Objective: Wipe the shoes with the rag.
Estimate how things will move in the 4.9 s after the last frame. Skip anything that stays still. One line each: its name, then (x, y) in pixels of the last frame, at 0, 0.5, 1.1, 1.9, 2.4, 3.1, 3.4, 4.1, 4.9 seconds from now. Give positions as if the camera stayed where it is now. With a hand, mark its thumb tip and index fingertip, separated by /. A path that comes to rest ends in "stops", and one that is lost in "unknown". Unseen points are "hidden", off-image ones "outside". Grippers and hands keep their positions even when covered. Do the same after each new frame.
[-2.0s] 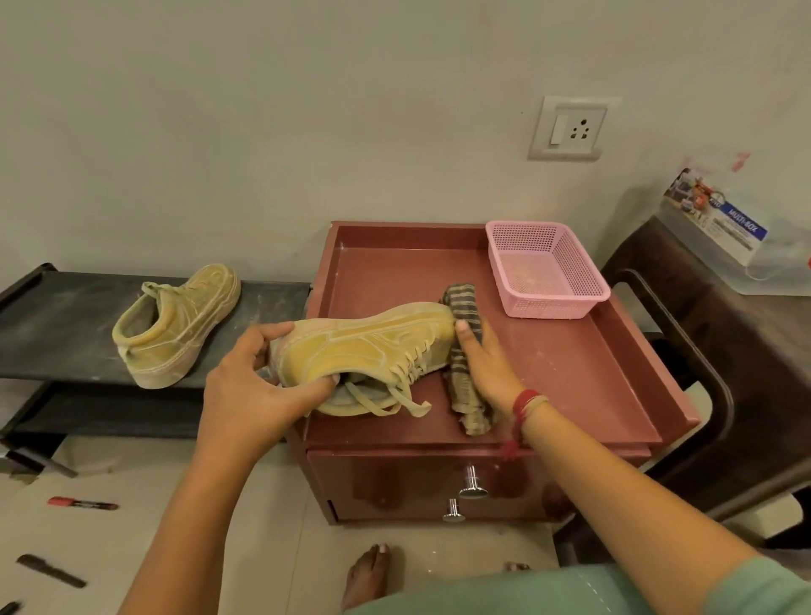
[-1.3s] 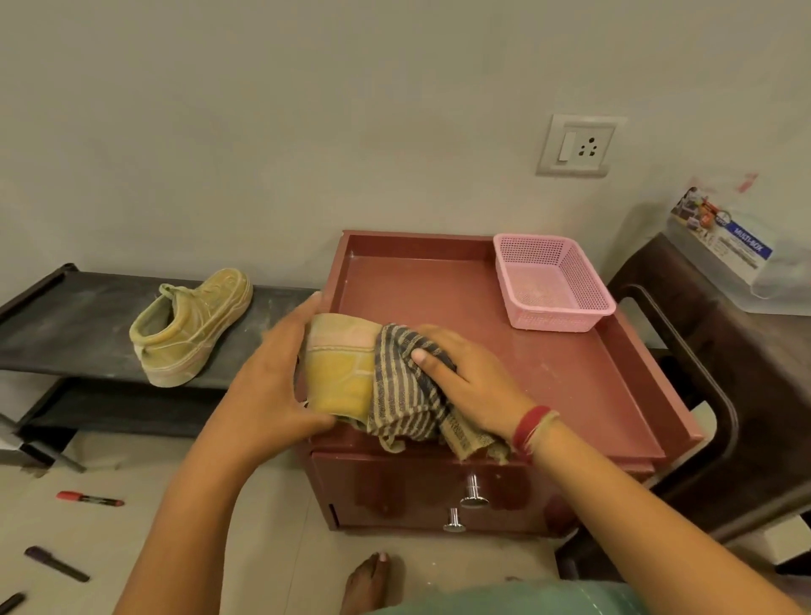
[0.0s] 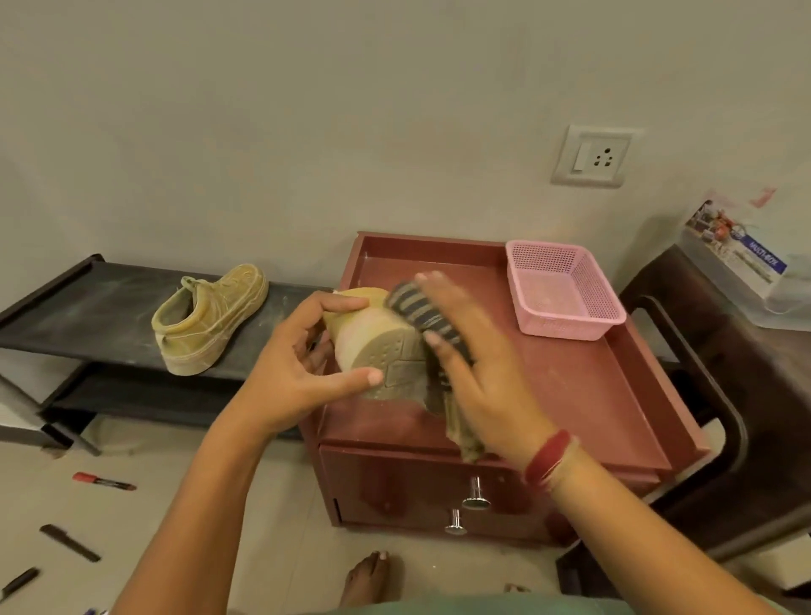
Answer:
yellow sneaker: (378, 345) (370, 354) (369, 355) (370, 354) (374, 356) (361, 354) stops
striped rag: (435, 342) (440, 346) (445, 349) (444, 372) (482, 376) (445, 372) (441, 358) (451, 367) (509, 370)
left hand: (381, 381)/(367, 310) (365, 410)/(347, 299) (376, 409)/(347, 308) (378, 405)/(339, 306) (352, 405)/(325, 309) (369, 402)/(325, 312) (372, 399)/(330, 311) (360, 397)/(322, 310) (354, 406)/(318, 309)
right hand: (430, 328)/(420, 274) (420, 357)/(400, 325) (417, 356)/(401, 321) (425, 369)/(410, 332) (475, 327)/(470, 298) (429, 363)/(415, 327) (416, 373)/(401, 334) (433, 355)/(424, 320) (512, 313)/(509, 300)

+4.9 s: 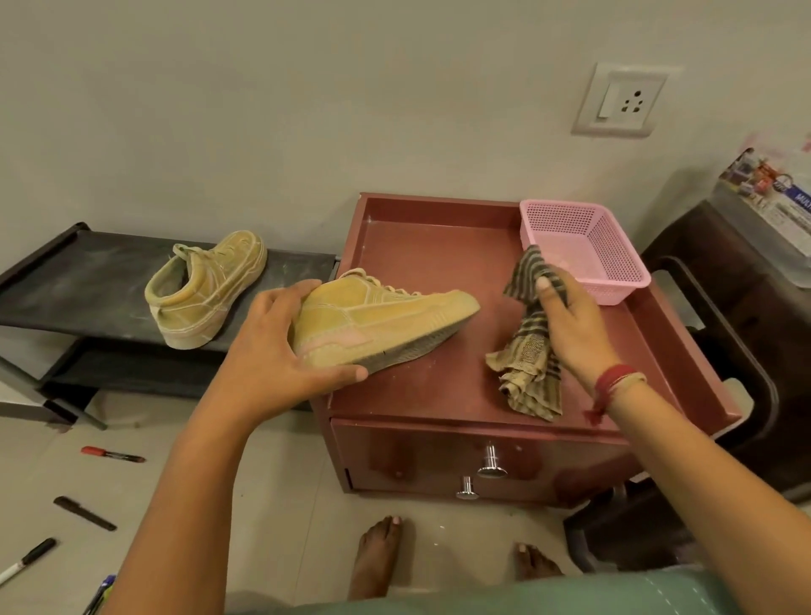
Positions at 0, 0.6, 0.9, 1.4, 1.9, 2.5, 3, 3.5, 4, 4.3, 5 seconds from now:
yellow sneaker: (375, 325) (377, 324) (379, 324) (381, 325) (388, 322) (418, 306) (357, 325) (358, 320) (373, 322) (385, 322) (355, 316)
striped rag: (530, 336) (486, 359) (501, 353) (483, 350) (491, 354) (343, 329) (433, 327) (420, 294) (457, 325) (501, 336) (456, 314)
left hand: (369, 378)/(325, 275) (371, 389)/(328, 277) (366, 387)/(328, 275) (369, 393)/(339, 277) (372, 393)/(344, 277) (349, 370)/(311, 281) (354, 390)/(323, 282) (367, 375)/(331, 265) (361, 385)/(338, 270) (338, 386)/(344, 261) (355, 366)/(330, 269)
right hand: (534, 275)/(529, 262) (472, 312)/(464, 282) (499, 295)/(486, 290) (463, 320)/(455, 288) (476, 300)/(463, 283) (308, 353)/(293, 299) (418, 339)/(418, 293) (398, 301)/(393, 256) (458, 306)/(442, 287) (511, 300)/(494, 302) (439, 371)/(421, 311)

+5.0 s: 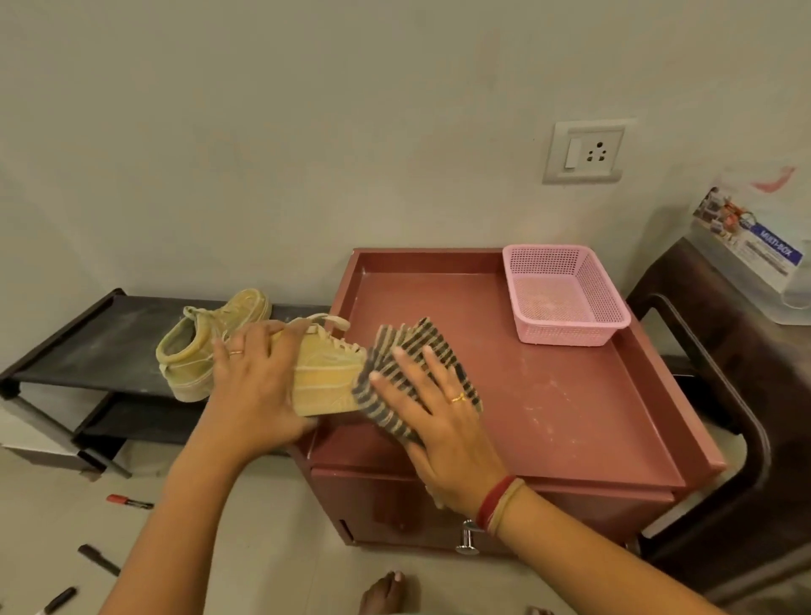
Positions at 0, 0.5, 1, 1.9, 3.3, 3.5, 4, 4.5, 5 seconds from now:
yellow sneaker: (326, 370) (311, 370) (312, 378) (304, 376) (336, 383) (344, 395) (252, 314) (282, 339) (270, 350)
striped rag: (412, 368) (399, 344) (385, 380) (370, 365) (444, 418) (481, 429) (454, 373) (440, 352) (419, 403)
left hand: (324, 419)/(304, 328) (306, 412)/(283, 330) (310, 409)/(282, 339) (302, 410)/(273, 346) (304, 467)/(303, 355) (263, 477)/(318, 360) (238, 398)/(210, 294) (264, 402)/(258, 341) (227, 403)/(202, 345)
right hand: (399, 422)/(377, 366) (384, 385)/(378, 325) (371, 332)/(365, 328) (353, 326)/(340, 314) (474, 357)/(435, 377) (505, 369)/(464, 390) (455, 337)/(445, 329) (401, 355)/(391, 318) (368, 427)/(365, 388)

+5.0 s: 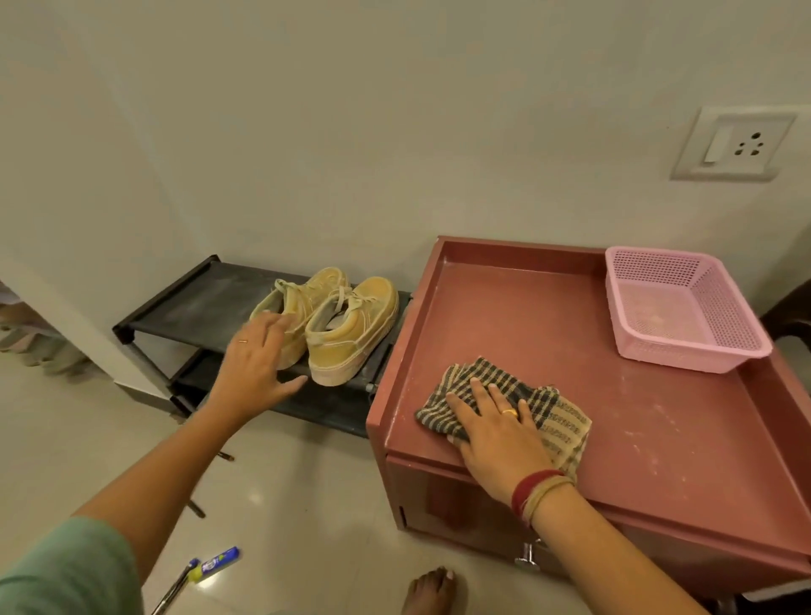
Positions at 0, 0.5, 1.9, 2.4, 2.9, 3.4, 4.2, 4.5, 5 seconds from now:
yellow sneaker: (298, 308) (296, 314) (513, 369) (470, 373) (456, 398) (452, 405) (455, 388) (447, 432) (446, 383)
striped rag: (504, 408) (491, 399) (636, 391) (509, 364) (491, 360) (487, 368) (493, 365) (472, 365) (516, 399)
left hand: (310, 378)/(293, 320) (286, 386)/(269, 329) (511, 439)/(505, 335) (499, 438)/(465, 331) (484, 446)/(449, 340) (480, 444)/(442, 338) (471, 451)/(433, 340) (468, 446)/(434, 342) (446, 456)/(420, 335)
right hand: (449, 425)/(447, 384) (438, 414)/(436, 373) (650, 362)/(639, 335) (529, 407)/(491, 374) (501, 399)/(454, 374) (507, 422)/(451, 376) (518, 409)/(456, 360) (485, 416)/(430, 389) (519, 378)/(488, 330)

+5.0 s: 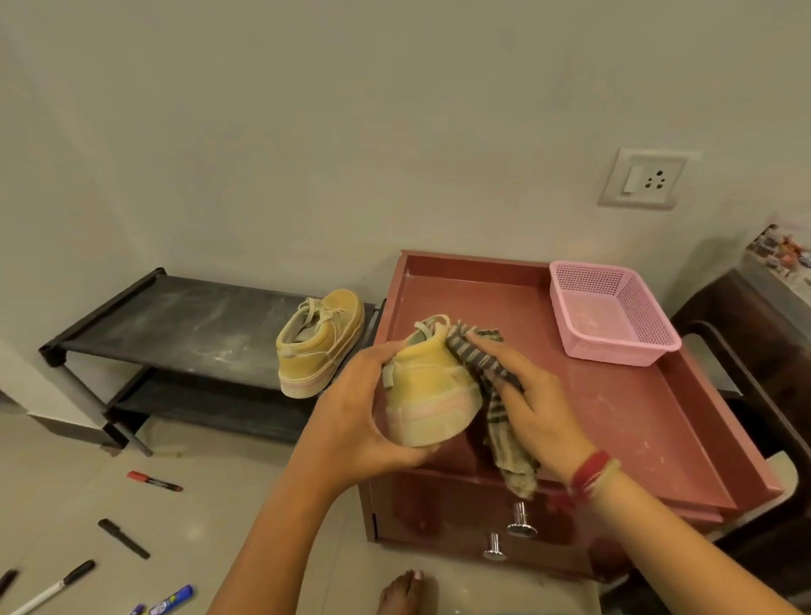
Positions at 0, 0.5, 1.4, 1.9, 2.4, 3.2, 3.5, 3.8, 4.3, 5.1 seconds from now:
striped rag: (494, 393) (429, 369) (435, 373) (437, 371) (441, 374) (496, 386) (502, 392) (500, 395) (477, 394) (483, 396)
left hand: (440, 447)/(410, 338) (399, 452)/(395, 351) (397, 454)/(396, 354) (398, 453)/(400, 353) (424, 425)/(390, 346) (409, 439)/(400, 346) (420, 433)/(396, 340) (416, 436)/(397, 342) (411, 438)/(406, 351) (412, 446)/(419, 360)
right hand: (495, 374)/(468, 332) (429, 411)/(388, 382) (439, 395)/(398, 371) (446, 410)/(400, 379) (446, 405)/(402, 373) (508, 400)/(475, 355) (517, 399)/(484, 353) (513, 388)/(484, 346) (472, 391)/(440, 359) (481, 372)/(453, 342)

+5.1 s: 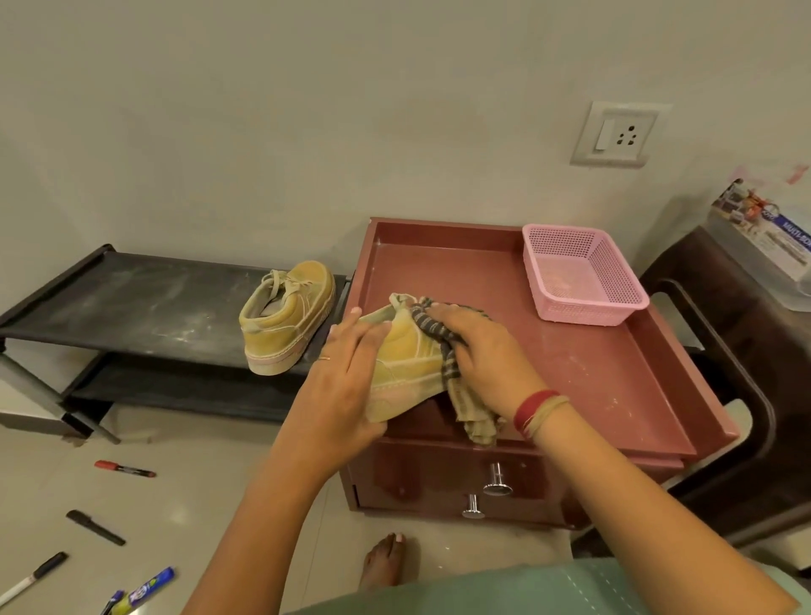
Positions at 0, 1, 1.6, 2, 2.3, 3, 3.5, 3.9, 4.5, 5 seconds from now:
yellow sneaker: (403, 358) (405, 359) (419, 352) (419, 349) (418, 345) (405, 350) (409, 353) (408, 353) (409, 356) (417, 353)
striped rag: (456, 361) (452, 356) (532, 338) (492, 366) (499, 373) (507, 403) (496, 411) (493, 407) (495, 409) (520, 395)
left hand: (385, 415)/(388, 327) (382, 412)/(383, 325) (376, 419)/(375, 318) (396, 403)/(379, 318) (398, 397)/(371, 311) (377, 395)/(370, 308) (381, 402)/(384, 320) (385, 399)/(381, 315) (387, 401)/(386, 316) (388, 417)/(385, 319)
right hand: (454, 337)/(424, 307) (459, 354)/(419, 322) (546, 319)/(523, 281) (498, 364)/(465, 325) (504, 357)/(474, 323) (496, 357)/(474, 330) (501, 366)/(480, 336) (494, 377)/(470, 342) (492, 378)/(469, 343) (540, 346)/(519, 319)

